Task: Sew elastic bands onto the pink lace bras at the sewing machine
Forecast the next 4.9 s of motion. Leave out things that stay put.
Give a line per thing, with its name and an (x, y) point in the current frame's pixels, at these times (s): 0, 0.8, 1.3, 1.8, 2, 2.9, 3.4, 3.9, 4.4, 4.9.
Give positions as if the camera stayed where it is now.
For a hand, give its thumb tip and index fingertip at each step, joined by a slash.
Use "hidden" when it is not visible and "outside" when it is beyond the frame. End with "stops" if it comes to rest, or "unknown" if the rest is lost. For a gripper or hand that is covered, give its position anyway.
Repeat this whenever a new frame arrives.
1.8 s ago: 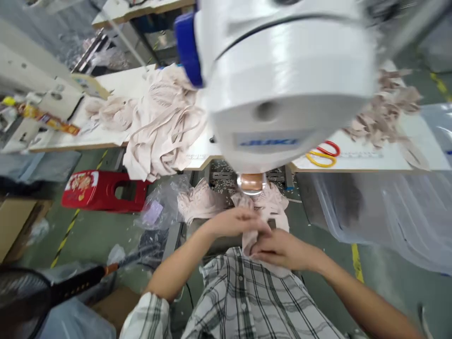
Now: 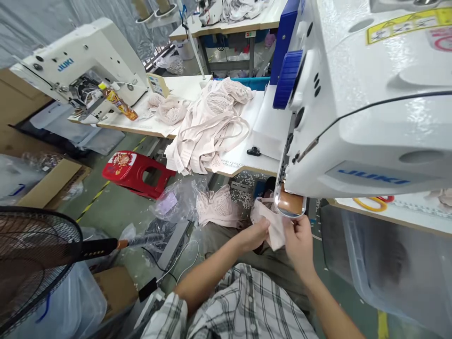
pink lace bra: (272, 226) (284, 227) (280, 224) (286, 229) (286, 230) (291, 229) (296, 229) (290, 228) (283, 207) (281, 205)
right hand: (283, 214)/(285, 217) (295, 234)/(299, 234) (291, 229)/(285, 230) (296, 238)/(293, 241) (295, 239)/(297, 246) (301, 238)/(301, 235) (304, 234)/(300, 241) (307, 236)/(303, 239) (313, 210)/(328, 217) (305, 208)/(305, 212)

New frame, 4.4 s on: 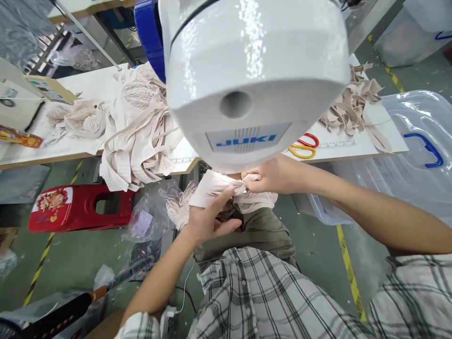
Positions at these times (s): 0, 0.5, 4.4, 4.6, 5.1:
pink lace bra: (227, 191) (230, 188) (232, 189) (233, 189) (265, 209)
left hand: (237, 222)/(232, 188) (235, 205)/(240, 188) (237, 197)/(233, 178) (242, 199)/(223, 171) (270, 241)/(264, 211)
right hand: (253, 182)/(264, 184) (247, 183)/(249, 186) (239, 151)/(238, 138) (250, 152)/(251, 143) (272, 199)/(265, 205)

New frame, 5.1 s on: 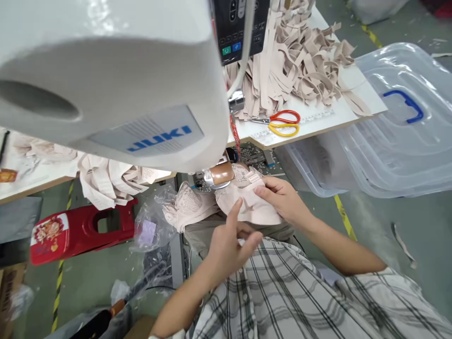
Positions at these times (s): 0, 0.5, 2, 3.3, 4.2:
pink lace bra: (247, 200) (249, 205) (226, 201) (216, 204) (227, 207)
red and yellow scissors: (280, 122) (280, 122) (273, 206) (244, 211) (285, 122)
left hand: (257, 230)/(247, 201) (243, 199)/(241, 215) (219, 194)/(220, 205) (211, 198)/(213, 211) (228, 206)/(231, 214)
right hand: (251, 188)/(247, 195) (245, 201)/(246, 205) (279, 210)/(272, 195) (244, 217)/(238, 204) (236, 203)/(233, 204)

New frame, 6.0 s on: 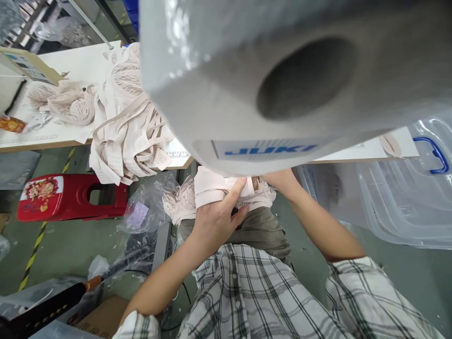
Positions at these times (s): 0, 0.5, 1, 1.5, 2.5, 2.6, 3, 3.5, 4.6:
pink lace bra: (230, 190) (230, 190) (229, 191) (230, 193) (243, 195) (251, 202) (272, 219) (270, 232) (261, 228)
left hand: (244, 203)/(240, 177) (243, 203)/(242, 177) (240, 205)/(240, 178) (243, 207)/(243, 181) (266, 225)/(252, 194) (276, 237)/(269, 210) (287, 265)/(281, 222) (265, 234)/(271, 222) (257, 232)/(259, 241)

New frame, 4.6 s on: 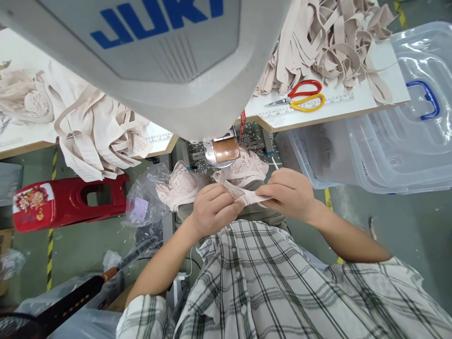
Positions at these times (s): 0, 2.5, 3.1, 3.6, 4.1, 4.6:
pink lace bra: (246, 195) (203, 184) (285, 222) (271, 196) (262, 178) (239, 171)
pink elastic band: hidden hidden hidden (285, 42) (277, 146) (235, 143)
left hand: (242, 199)/(245, 207) (162, 196)/(160, 197) (255, 172)/(253, 184) (267, 181)/(259, 193) (262, 179)/(263, 186) (218, 157)/(222, 147)
right hand: (257, 192)/(257, 197) (219, 180)/(220, 162) (278, 202)/(272, 204) (275, 29)/(282, 27) (258, 168)/(257, 173) (233, 129)/(241, 134)

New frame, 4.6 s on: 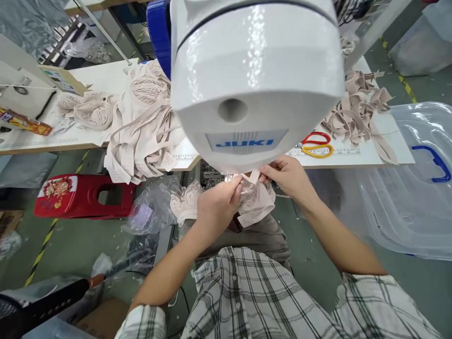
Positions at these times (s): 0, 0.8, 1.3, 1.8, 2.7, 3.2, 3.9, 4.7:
pink elastic band: (252, 177) (236, 180) hidden hidden hidden hidden hidden hidden
left hand: (237, 186)/(240, 177) (241, 192)/(250, 186) (240, 185)/(247, 180) (240, 184)/(247, 180) (229, 187)/(236, 185) (230, 188)/(230, 180) (253, 200)/(250, 180) (244, 196)/(242, 181)
right hand: (253, 167)/(258, 170) (241, 157)/(248, 159) (243, 157)/(256, 158) (245, 157)/(256, 158) (243, 156)/(244, 156) (245, 156)/(245, 155) (244, 153)/(243, 152) unknown

